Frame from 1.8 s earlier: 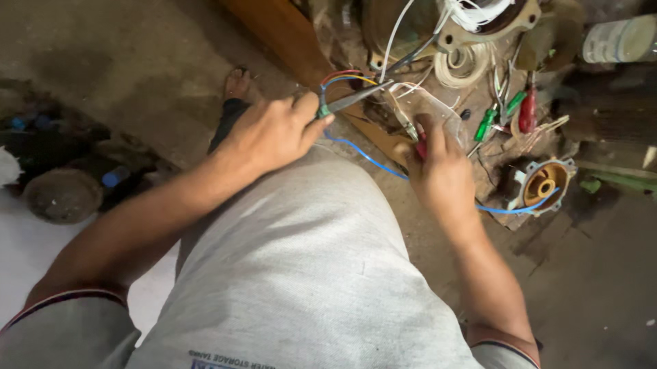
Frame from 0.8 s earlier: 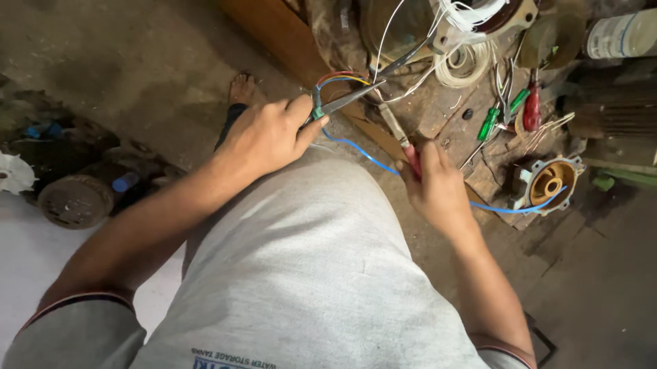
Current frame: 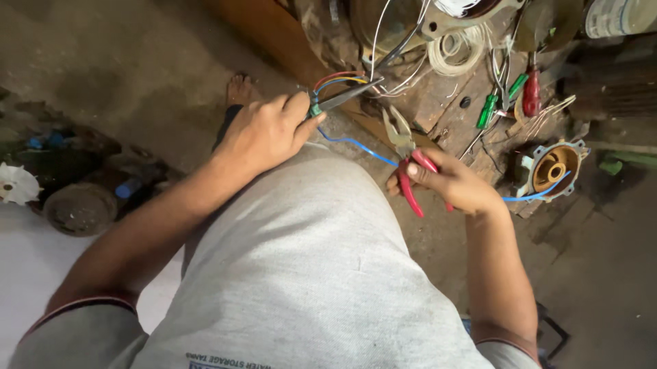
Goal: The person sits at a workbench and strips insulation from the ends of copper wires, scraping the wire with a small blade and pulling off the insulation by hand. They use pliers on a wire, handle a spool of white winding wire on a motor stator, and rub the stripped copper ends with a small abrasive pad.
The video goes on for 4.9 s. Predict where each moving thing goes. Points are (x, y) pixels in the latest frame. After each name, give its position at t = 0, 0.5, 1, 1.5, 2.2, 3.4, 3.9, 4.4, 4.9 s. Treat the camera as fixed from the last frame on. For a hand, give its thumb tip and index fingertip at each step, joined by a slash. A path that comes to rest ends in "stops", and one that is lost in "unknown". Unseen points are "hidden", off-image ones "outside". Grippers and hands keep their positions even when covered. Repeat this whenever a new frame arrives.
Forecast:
teal-handled needle-nose pliers: (326, 105) (323, 115) (397, 164) (367, 124) (293, 73) (325, 121) (297, 151) (359, 145) (455, 73)
red-handled combination pliers: (409, 157) (425, 104) stops
cable with red, yellow and blue leads: (343, 79) (343, 58) (324, 45) (303, 31) (296, 25) (309, 40) (305, 32) (316, 32) (322, 48)
white stator lead wire: (379, 25) (379, 25) (379, 25) outside outside outside outside outside outside
short bent white wire offcut: hidden hidden hidden (314, 131) (273, 110) (234, 66) (246, 60) stops
left hand: (325, 116)/(304, 107) (324, 134)/(306, 125) (378, 48)/(384, 53) (314, 51)/(310, 53) (287, 43)/(289, 52) (291, 58)/(304, 55) (307, 37)/(310, 39) outside (312, 47)/(315, 26)
right hand: (410, 170)/(400, 173) (421, 92)/(435, 82) (395, 173)/(400, 148) (359, 140)/(370, 123) (305, 91)/(307, 44) (315, 118)/(332, 95) (297, 149)/(313, 133) (349, 122)/(351, 124) (481, 42)/(499, 20)

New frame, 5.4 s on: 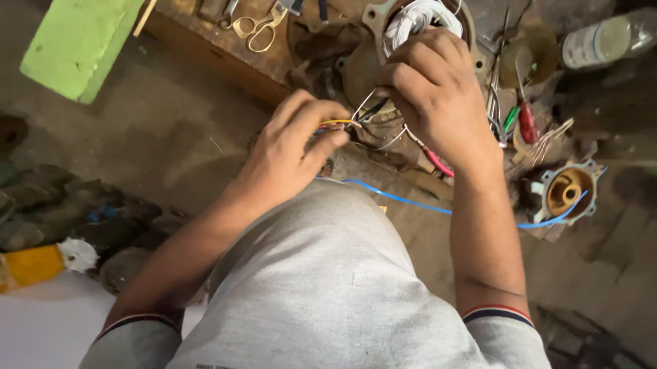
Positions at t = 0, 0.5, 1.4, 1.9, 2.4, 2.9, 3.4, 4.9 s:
cable with red, yellow and blue leads: (335, 123) (342, 133) (317, 135) (295, 144) (306, 126) (301, 116) (299, 112) (304, 98)
white stator lead wire: (365, 101) (367, 63) (371, 97) (355, 85) (356, 79) (346, 76) (341, 70) (351, 66)
small roll of tape: hidden hidden hidden hidden (414, 141) (331, 131) (315, 120) (325, 102)
left hand: (340, 131)/(337, 116) (353, 115)/(348, 98) (321, 116)/(322, 126) (292, 133)/(292, 124) (294, 131)/(293, 118) (289, 131)/(292, 124) (288, 119)/(289, 91) (301, 97)/(293, 100)
right hand: (380, 90)/(382, 76) (346, 146)/(344, 128) (399, 116)/(390, 106) (440, 76)/(444, 65) (445, 147)/(429, 132) (332, 137)/(340, 145) (309, 127)/(328, 130) (323, 115)/(337, 111)

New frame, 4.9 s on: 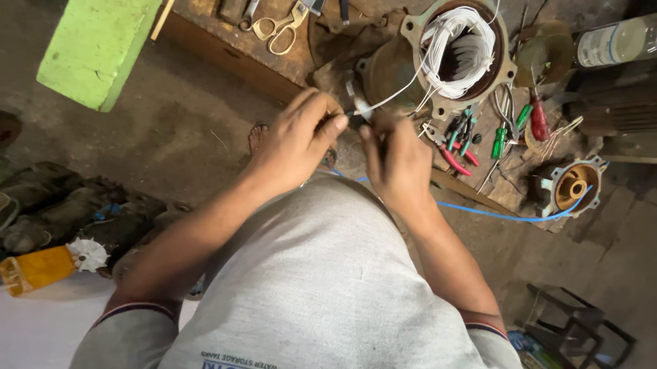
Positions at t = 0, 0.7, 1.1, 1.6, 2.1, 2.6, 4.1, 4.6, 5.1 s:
cable with red, yellow and blue leads: (349, 117) (348, 116) (357, 115) (362, 127) (360, 134) (354, 126) (339, 123) stops
white stator lead wire: (402, 90) (397, 90) (405, 92) (405, 97) (401, 98) (401, 94) (422, 86) (406, 100) (406, 100)
small roll of tape: (370, 121) (369, 124) (384, 121) (376, 128) (371, 143) (444, 131) hidden (448, 122) (448, 122)
left hand: (349, 117)/(337, 118) (344, 114)/(335, 110) (353, 109)/(338, 111) (369, 119)/(348, 112) (370, 119)/(359, 119) (358, 130)/(358, 117) unknown
right hand: (366, 133)/(382, 130) (373, 125)/(387, 123) (397, 107)/(406, 96) (363, 139)/(375, 109) (378, 139)/(367, 138) (439, 136)/(451, 114) (388, 118)/(401, 97) (404, 164)/(410, 158) (435, 192)/(442, 186)

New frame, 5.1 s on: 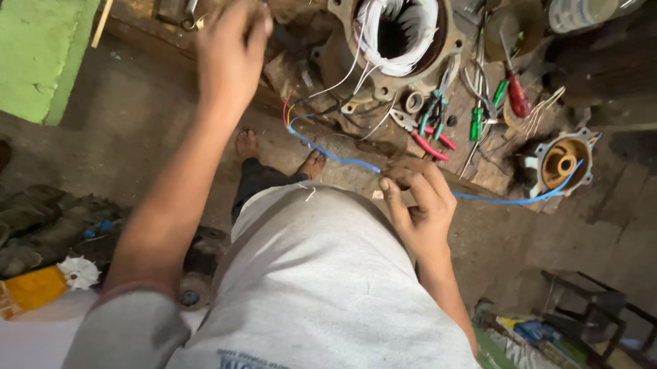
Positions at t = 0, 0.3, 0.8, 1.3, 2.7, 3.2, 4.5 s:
strip of black rubber tape: hidden (357, 167) (358, 165) (332, 160) (310, 176) (301, 157) (310, 156)
left hand: (275, 32)/(270, 22) (355, 165)/(351, 156) (355, 166)/(356, 168) (324, 162)/(328, 160) (291, 184)/(289, 160) (285, 179)/(283, 163) (301, 123)/(299, 82)
right hand: (383, 176)/(389, 168) (363, 182)/(375, 161) (363, 178)/(370, 168) (331, 172)/(339, 156) (328, 180)/(326, 180) (308, 182)/(311, 183) (315, 153)/(323, 150)

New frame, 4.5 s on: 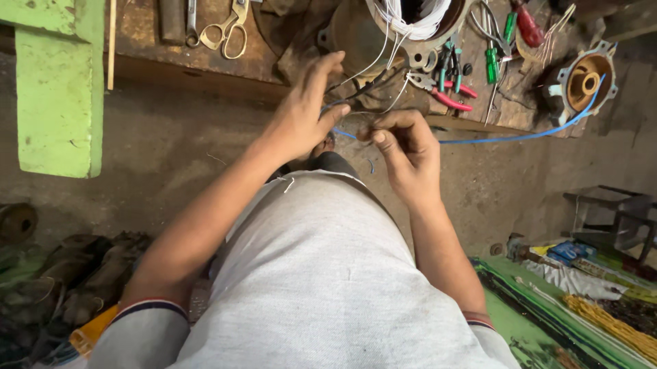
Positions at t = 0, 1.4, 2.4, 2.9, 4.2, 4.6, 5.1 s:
cable with red, yellow and blue leads: (328, 103) (340, 99) (336, 96) (336, 106) (339, 104) (343, 113) (343, 98)
white stator lead wire: (376, 60) (383, 64) (377, 59) (381, 73) (374, 50) stops
strip of black rubber tape: (366, 136) (356, 141) (336, 105) (332, 101) (333, 126) (367, 92) (352, 64)
left hand: (349, 107)/(339, 66) (326, 108)/(323, 95) (317, 108)/(318, 96) (327, 125)/(318, 108) (323, 128)/(323, 111) (325, 128)/(320, 113) (333, 118)/(327, 103)
right hand: (371, 133)/(377, 127) (346, 110)/(349, 101) (356, 90)/(356, 87) (386, 52)/(385, 56) (348, 120)/(332, 109) (345, 90)/(339, 75) (330, 64)/(347, 46)

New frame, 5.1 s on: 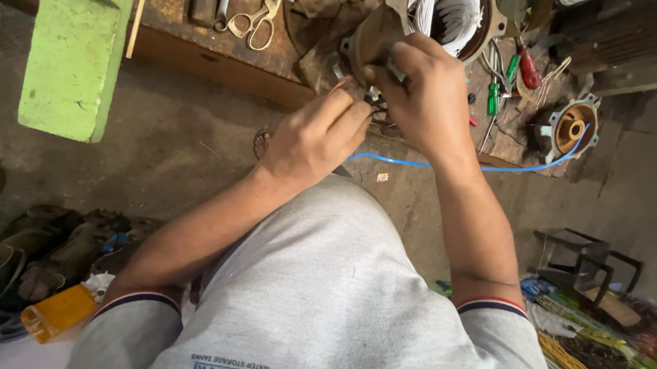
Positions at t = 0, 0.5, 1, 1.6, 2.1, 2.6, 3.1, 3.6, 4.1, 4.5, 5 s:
cable with red, yellow and blue leads: (368, 105) (366, 115) (389, 108) (403, 115) (388, 110) (378, 89) (386, 106) (394, 98) (385, 110) (382, 110) (392, 106)
white stator lead wire: (412, 69) (413, 71) hidden hidden (443, 54) (439, 58) (435, 61) (433, 60) stops
strip of black rubber tape: (390, 74) (371, 155) (376, 61) (401, 71) (397, 117) (384, 38) (396, 157) (384, 54) (380, 99) (383, 104) (379, 60)
left hand: (366, 120)/(365, 105) (354, 129)/(358, 110) (387, 116)/(385, 99) (395, 131)/(394, 114) (392, 123)/(388, 111) (388, 119)/(386, 99) (380, 117)/(378, 102) (395, 118)/(394, 99) (374, 114)/(370, 108) (372, 121)/(369, 113) (390, 128)/(387, 109)
right hand: (370, 70)/(389, 57) (374, 118)/(373, 125) (401, 80)/(403, 73) (407, 80)/(414, 73) (411, 107)/(408, 98) (379, 70)/(397, 64) (396, 115)/(398, 121) (403, 75)/(407, 64) (398, 108)/(405, 125) (388, 109)/(389, 117) (379, 76)/(396, 61)

